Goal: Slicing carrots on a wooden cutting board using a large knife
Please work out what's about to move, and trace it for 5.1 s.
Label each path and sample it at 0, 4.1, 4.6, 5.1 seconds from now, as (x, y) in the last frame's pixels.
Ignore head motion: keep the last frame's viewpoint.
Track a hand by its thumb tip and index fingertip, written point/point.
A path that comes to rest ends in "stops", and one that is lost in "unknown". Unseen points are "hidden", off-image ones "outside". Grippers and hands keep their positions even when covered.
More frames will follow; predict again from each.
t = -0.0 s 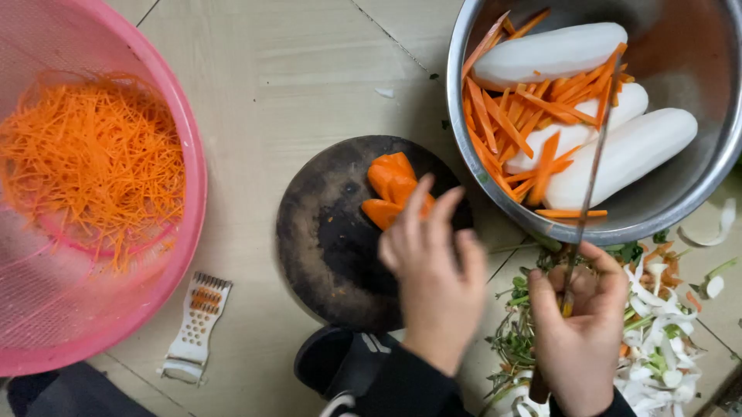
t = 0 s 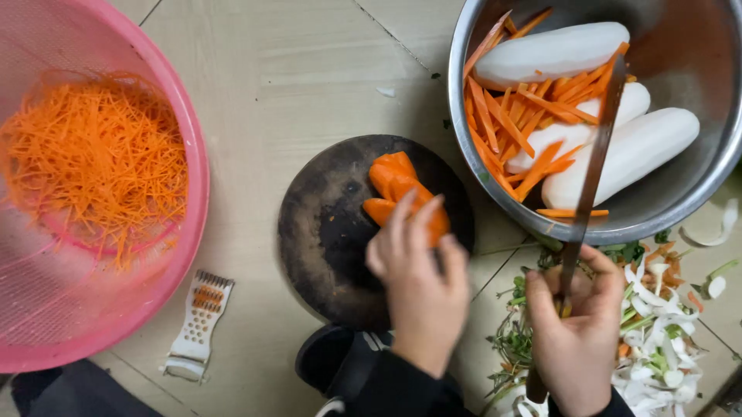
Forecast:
large knife with wooden handle: (579, 229) (723, 141) outside outside
thin carrot strip: hidden hidden (511, 126) (522, 145)
right hand: (531, 284)/(572, 249) (575, 135)/(614, 87) (500, 137)/(513, 128) (534, 178)/(550, 182)

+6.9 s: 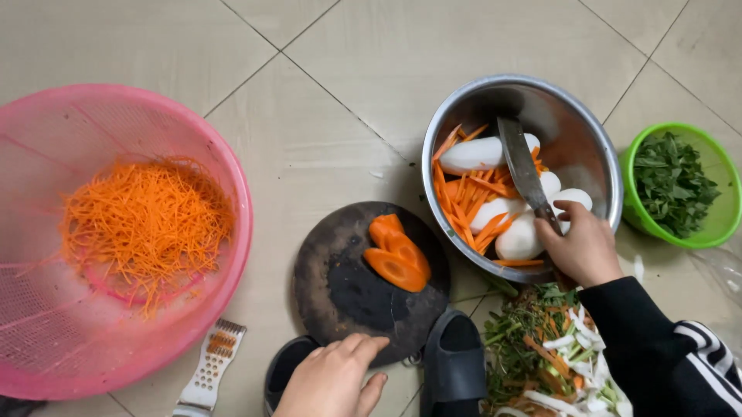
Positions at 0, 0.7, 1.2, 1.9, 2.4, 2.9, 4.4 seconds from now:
large knife with wooden handle: (534, 197) (528, 199) (528, 199) (528, 199) (528, 199) (528, 199) (384, 310)
thick pointed carrot strip: hidden (450, 191) (424, 217) (360, 302) (384, 328) (369, 307) (350, 296)
left hand: (376, 382)/(380, 341) (376, 385)/(377, 346) (365, 300)/(371, 282) (342, 296)/(347, 291) (367, 319)/(373, 304) (355, 305)/(353, 292) (341, 302)/(338, 302)
right hand: (541, 226)/(562, 209) (448, 199)/(461, 206) (457, 242)/(434, 257) (396, 341)/(383, 350) (376, 298)/(371, 287) (385, 315)/(376, 299) (407, 329)/(399, 316)

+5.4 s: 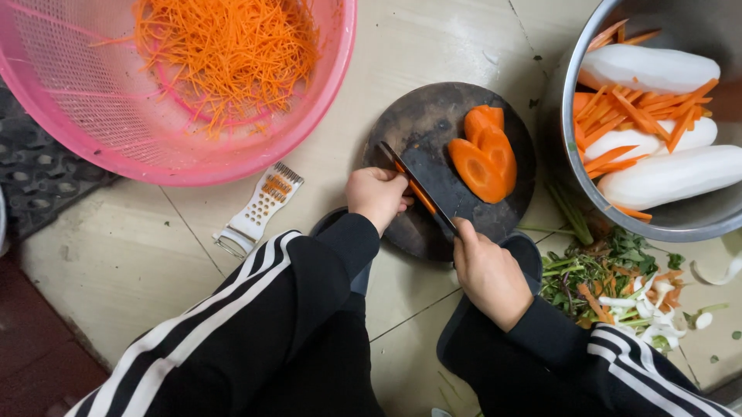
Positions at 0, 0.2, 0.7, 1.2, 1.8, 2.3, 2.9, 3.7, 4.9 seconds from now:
large knife with wooden handle: (441, 215) (440, 216) (440, 210) (474, 214) (617, 215) outside outside outside (499, 213)
thick pointed carrot strip: (415, 189) (415, 187) (416, 187) (421, 194) (446, 190) (455, 191) hidden hidden hidden
left hand: (402, 181)/(399, 182) (402, 182)/(397, 182) (400, 181)/(392, 181) (399, 185)/(393, 174) (433, 174)/(430, 175) (432, 188)/(443, 175) (589, 122)/(583, 125) (633, 144)/(618, 151) (422, 190)/(427, 183)
right hand: (458, 246)/(451, 224) (460, 245)/(453, 226) (458, 238)/(453, 220) (480, 245)/(475, 219) (569, 235)/(591, 200) outside outside outside (501, 241)/(490, 224)

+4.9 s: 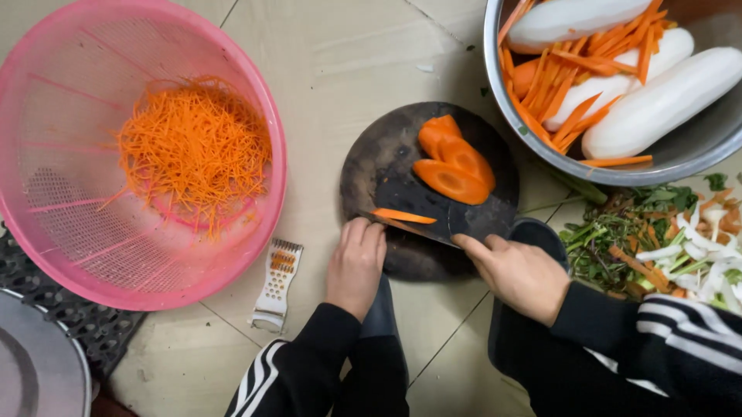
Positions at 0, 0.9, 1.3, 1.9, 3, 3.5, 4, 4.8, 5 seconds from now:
large knife with wooden handle: (446, 241) (443, 235) (443, 235) (443, 231) (649, 99) outside outside outside outside
left hand: (379, 234)/(382, 227) (381, 241)/(383, 225) (380, 242)/(384, 224) (380, 243)/(386, 222) (380, 237)/(382, 219) (384, 232)/(386, 223) (383, 243)/(379, 234) (551, 80)/(529, 47) (543, 95)/(547, 82)
right hand: (476, 255)/(463, 239) (479, 248)/(463, 234) (480, 250)/(459, 234) (477, 244)/(458, 228) (624, 155)/(631, 147) (711, 130)/(714, 123) (708, 126)/(706, 128) outside/(735, 137) outside/(729, 143)

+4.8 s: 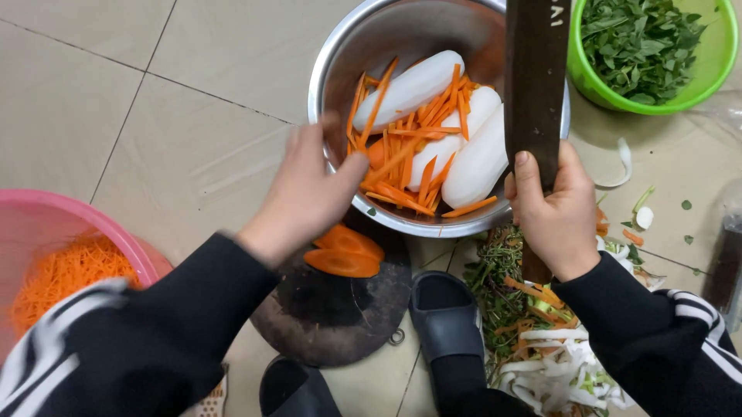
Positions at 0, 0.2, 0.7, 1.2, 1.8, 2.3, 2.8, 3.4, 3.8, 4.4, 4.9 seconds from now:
large knife with wooden handle: (536, 104) (527, 109) (519, 112) (431, 186) (349, 308) (342, 315) (345, 314) (344, 307) (339, 304) (363, 292) (369, 332)
tapered carrot stick: hidden hidden hidden hidden (294, 305) (289, 309) (293, 310) (295, 307) (284, 312) (295, 313) (243, 261)
left hand: (358, 163)/(345, 135) (384, 161)/(388, 147) (430, 170)/(423, 156) (335, 279)/(333, 267) (300, 326)/(300, 318) (297, 333)/(293, 317) (297, 338)/(294, 317) (296, 339)/(295, 315) (289, 337)/(290, 313) (286, 329)/(279, 318) (240, 281)/(244, 256)
right hand: (525, 154)/(519, 166) (523, 157)/(518, 171) (514, 161)/(508, 172) (431, 237)/(430, 234) (364, 321)/(349, 306) (370, 320)/(352, 305) (371, 319)/(358, 305) (372, 312)/(356, 301) (360, 311)/(353, 302) (388, 310)/(368, 280) (403, 345)/(366, 314)

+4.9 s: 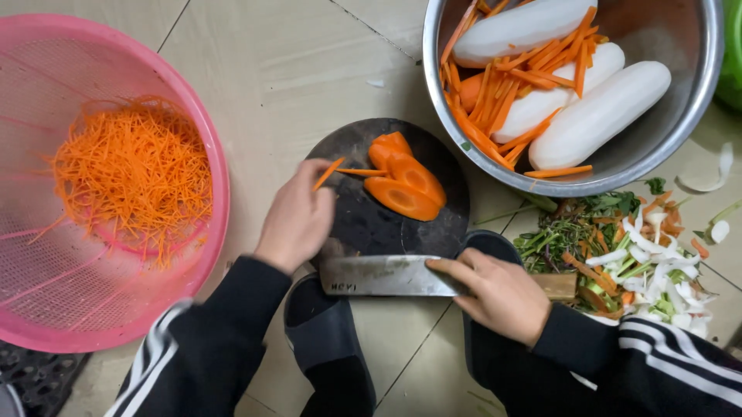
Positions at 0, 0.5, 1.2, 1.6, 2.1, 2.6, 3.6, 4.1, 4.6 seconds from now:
large knife with wooden handle: (431, 278) (430, 283) (427, 282) (425, 288) (409, 239) (401, 244) stops
tapered carrot stick: (327, 175) (366, 125) hidden hidden hidden hidden hidden hidden hidden
oval carrot slice: (401, 198) (401, 198) (403, 210) (341, 207) (363, 236) stops
left hand: (322, 194)/(325, 171) (366, 143)/(360, 132) (384, 205)/(375, 179) (324, 209)/(325, 198) (338, 241)/(333, 223) (360, 249)/(357, 237) stops
right hand: (462, 298)/(433, 259) (451, 297)/(428, 264) (445, 297)/(423, 264) (455, 302)/(432, 269) (441, 261)/(427, 241) (436, 262)/(414, 240) stops

